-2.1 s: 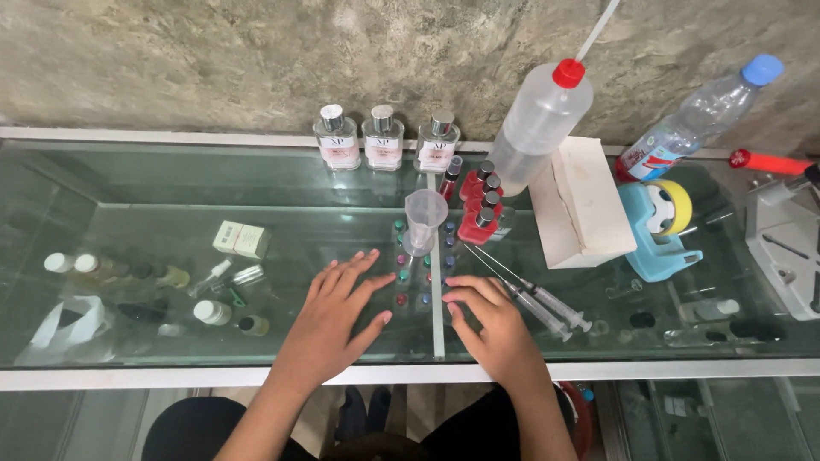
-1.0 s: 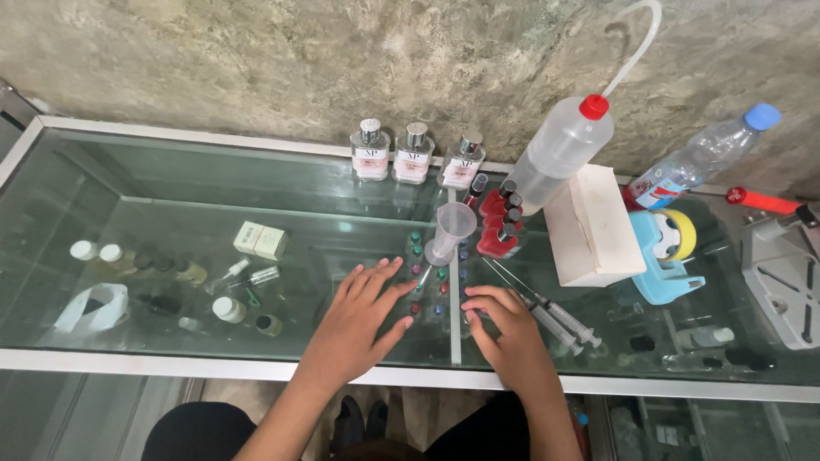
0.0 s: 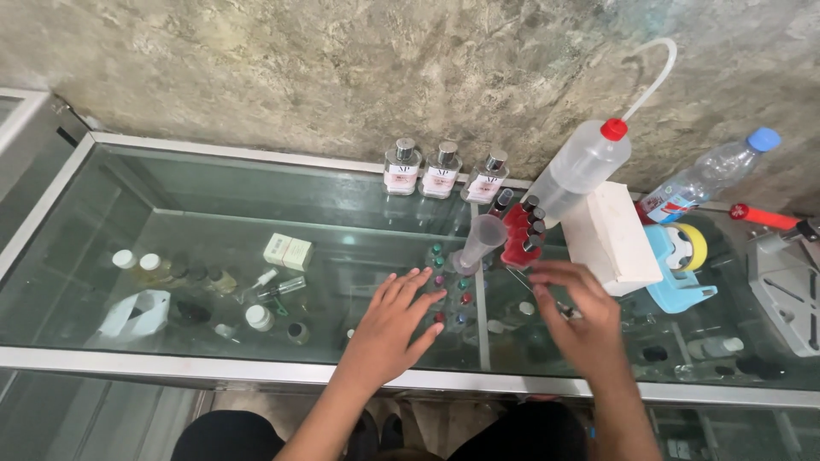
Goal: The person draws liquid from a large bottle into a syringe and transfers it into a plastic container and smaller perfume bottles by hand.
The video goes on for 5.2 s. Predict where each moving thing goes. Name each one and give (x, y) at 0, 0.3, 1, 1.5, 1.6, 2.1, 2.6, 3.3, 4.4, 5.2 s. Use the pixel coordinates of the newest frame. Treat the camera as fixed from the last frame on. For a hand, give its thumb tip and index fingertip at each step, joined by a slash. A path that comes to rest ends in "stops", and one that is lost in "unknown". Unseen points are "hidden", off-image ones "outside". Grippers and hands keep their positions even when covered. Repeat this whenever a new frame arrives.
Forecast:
clear plastic measuring cup: (480, 243) (480, 243) (480, 243) (433, 209) (434, 208) (437, 204) (441, 205) (445, 206) stops
left hand: (441, 324)/(444, 295) (447, 325)/(449, 295) (431, 283)/(424, 252) (434, 242)/(417, 235) (432, 240)/(419, 231) (430, 243)/(419, 233) (433, 250)/(422, 235) stops
right hand: (536, 288)/(530, 279) (567, 241)/(563, 220) (458, 310)/(449, 293) (456, 304)/(449, 278) (456, 302)/(448, 277) (444, 270)/(439, 258) (444, 268)/(441, 251) (442, 270)/(440, 252) (443, 268)/(442, 244) (442, 269)/(441, 243)

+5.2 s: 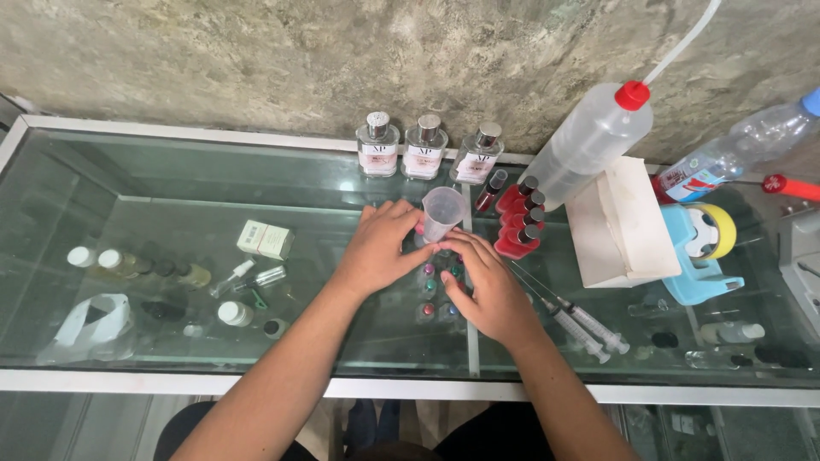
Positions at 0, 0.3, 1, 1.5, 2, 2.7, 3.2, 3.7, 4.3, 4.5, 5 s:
plastic syringe with long needle: (578, 333) (578, 333) (578, 333) (578, 333) (578, 333) (578, 333) (578, 333) (578, 333) (560, 337) (569, 346) (606, 150)
right hand: (438, 275)/(437, 245) (440, 274)/(439, 245) (442, 274)/(440, 250) (445, 273)/(443, 250) (444, 271)/(443, 247) (448, 271)/(446, 249) (452, 277)/(444, 260) (476, 293)/(475, 288) (563, 352)/(559, 334) (565, 351)/(563, 329) (575, 123)/(592, 152)

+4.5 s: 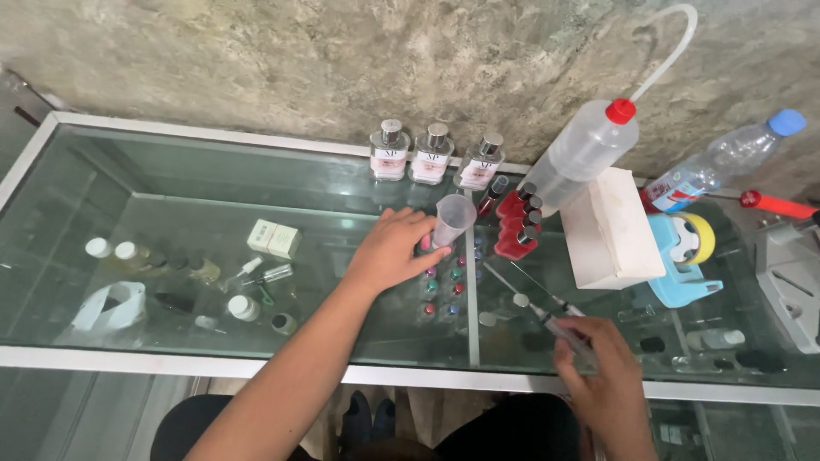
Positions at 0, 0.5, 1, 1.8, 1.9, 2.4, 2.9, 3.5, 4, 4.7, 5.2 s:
clear plastic measuring cup: (452, 220) (436, 213) (441, 223) (466, 232) (470, 234) (472, 244) (469, 237) (469, 238) (474, 242) stops
plastic syringe with long needle: (568, 337) (604, 152) (518, 180) (516, 170) (524, 170) (529, 189) (546, 201) (521, 174) (537, 185) (512, 177) (539, 187)
left hand: (447, 252)/(430, 247) (428, 248)/(418, 242) (434, 258)/(414, 247) (450, 269)/(435, 259) (449, 274)/(439, 264) (450, 280)/(440, 268) (447, 275)/(437, 265) (451, 277)/(434, 264) (450, 279)/(441, 268) stops
right hand: (563, 342)/(561, 321) (577, 128)/(591, 154) (501, 142)/(512, 173) (540, 151)/(515, 157) (548, 154)/(518, 154) (555, 167)/(539, 195) (577, 175)/(570, 197) (548, 157)/(529, 161) (569, 171)/(535, 172) (535, 159)/(514, 167) (572, 175)/(547, 162)

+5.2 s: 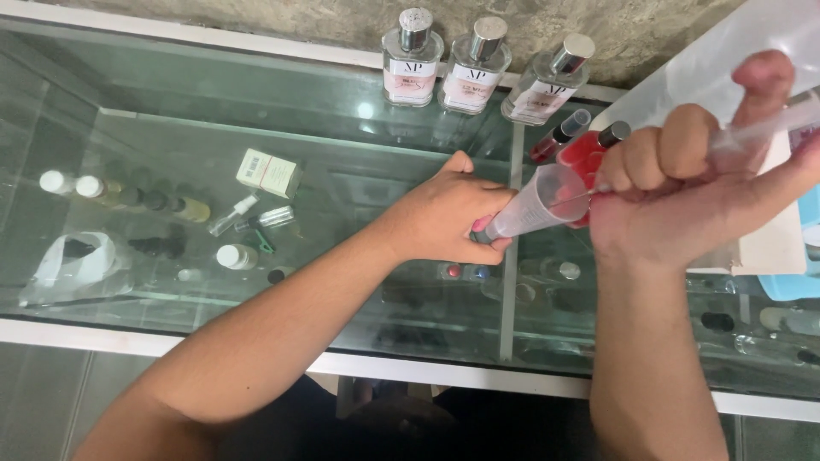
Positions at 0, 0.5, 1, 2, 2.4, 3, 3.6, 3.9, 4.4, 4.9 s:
clear plastic measuring cup: (537, 205) (535, 196) (517, 205) (552, 251) stops
plastic syringe with long needle: (711, 150) (742, 165) outside (602, 352) (618, 358) (663, 391) (637, 383) (636, 354) (624, 373) (624, 373)
left hand: (501, 245)/(492, 235) (503, 233)/(487, 221) (495, 251)/(484, 202) (652, 337)/(653, 394) (650, 323)/(648, 384) (662, 369)/(662, 416) (575, 397)/(591, 368) (495, 317)/(496, 303) (482, 328)/(490, 320) (477, 330)/(485, 323)
right hand: (819, 138)/(736, 101) outside/(770, 147) outside (592, 436)/(600, 432) (599, 420)/(600, 414) (609, 444)/(614, 440) (655, 434)/(653, 431) (653, 407)/(652, 391) (660, 389)/(669, 375) (659, 394)/(669, 375)

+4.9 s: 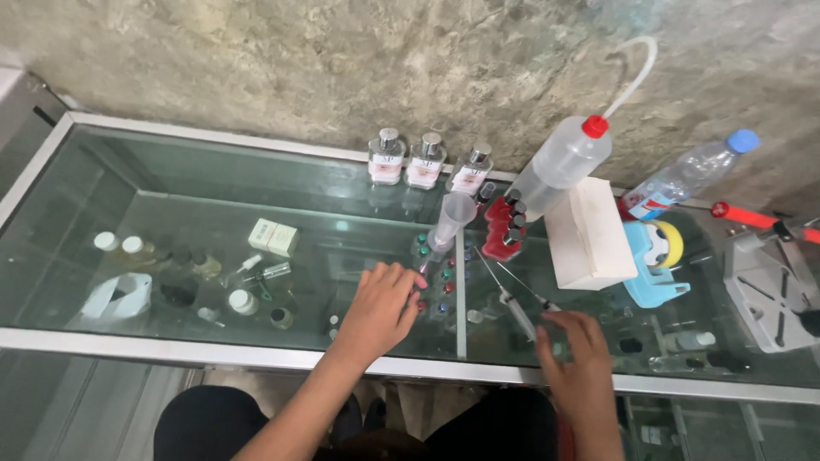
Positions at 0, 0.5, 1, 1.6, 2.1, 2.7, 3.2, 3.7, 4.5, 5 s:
plastic syringe with long needle: (521, 318) (521, 318) (521, 318) (521, 318) (521, 318) (521, 318) (521, 318) (521, 318) (529, 327) (559, 315)
glass perfume bottle with pink label: (469, 177) (469, 177) (466, 174) (533, 223) (470, 330) (451, 288) (445, 270) (452, 272) stops
silver spray cap with dip tube: (480, 152) (480, 152) (478, 151) (594, 163) (518, 218) (441, 274) (403, 231) (338, 205) (390, 231) (384, 243)
left hand: (413, 294)/(419, 291) (412, 295)/(410, 295) (413, 298)/(414, 295) (397, 271)/(410, 269) (484, 297)/(497, 268) (450, 287)/(430, 275) (416, 227)/(392, 238) (336, 207)/(334, 197) (393, 241)/(387, 224) (386, 240)/(366, 235)
right hand: (545, 330)/(548, 314) (508, 196)/(511, 173) (477, 173)/(473, 150) (577, 194)/(554, 164) (449, 316)/(445, 298) (428, 296)/(440, 263) (426, 280)/(442, 247) (427, 284)/(450, 247) (504, 330)/(517, 306) (556, 330)/(569, 308)

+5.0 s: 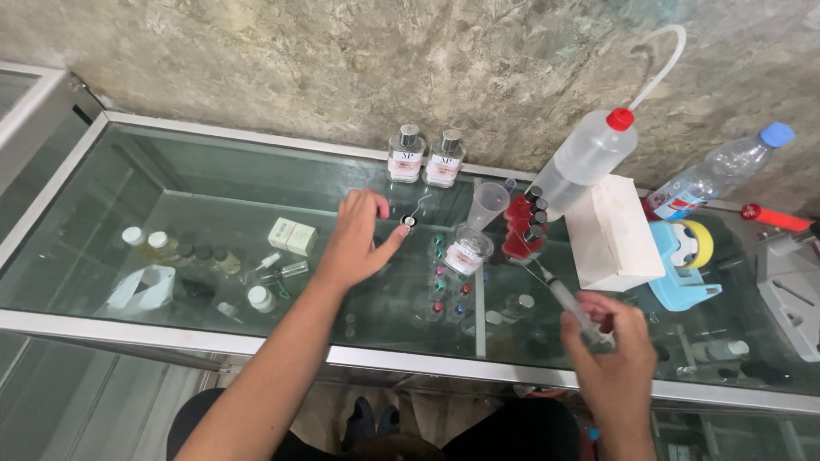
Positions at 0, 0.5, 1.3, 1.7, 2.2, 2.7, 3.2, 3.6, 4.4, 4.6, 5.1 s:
plastic syringe with long needle: (573, 307) (655, 220) (534, 205) (605, 174) (590, 156) (635, 290) (560, 323) (555, 322) (543, 321) stops
glass perfume bottle with pink label: (466, 252) (465, 255) (471, 272) (473, 273) (476, 281) (472, 271) (465, 267) (462, 267) (458, 275) stops
left hand: (406, 230)/(386, 225) (486, 284)/(450, 232) (482, 292)/(459, 250) (486, 293)/(457, 255) (485, 302)/(465, 257) (487, 293)/(456, 250) (461, 272)/(441, 249) (404, 230)/(386, 211) (401, 231)/(410, 215) (407, 229)/(417, 220) (408, 231)/(422, 226)
right hand: (569, 319)/(583, 298) (689, 220)/(676, 209) (568, 186)/(527, 202) (665, 174)/(596, 176) (636, 136)/(598, 151) (676, 300)/(657, 270) (558, 337)/(559, 324) (522, 315)/(526, 293) (442, 289)/(456, 259) stops

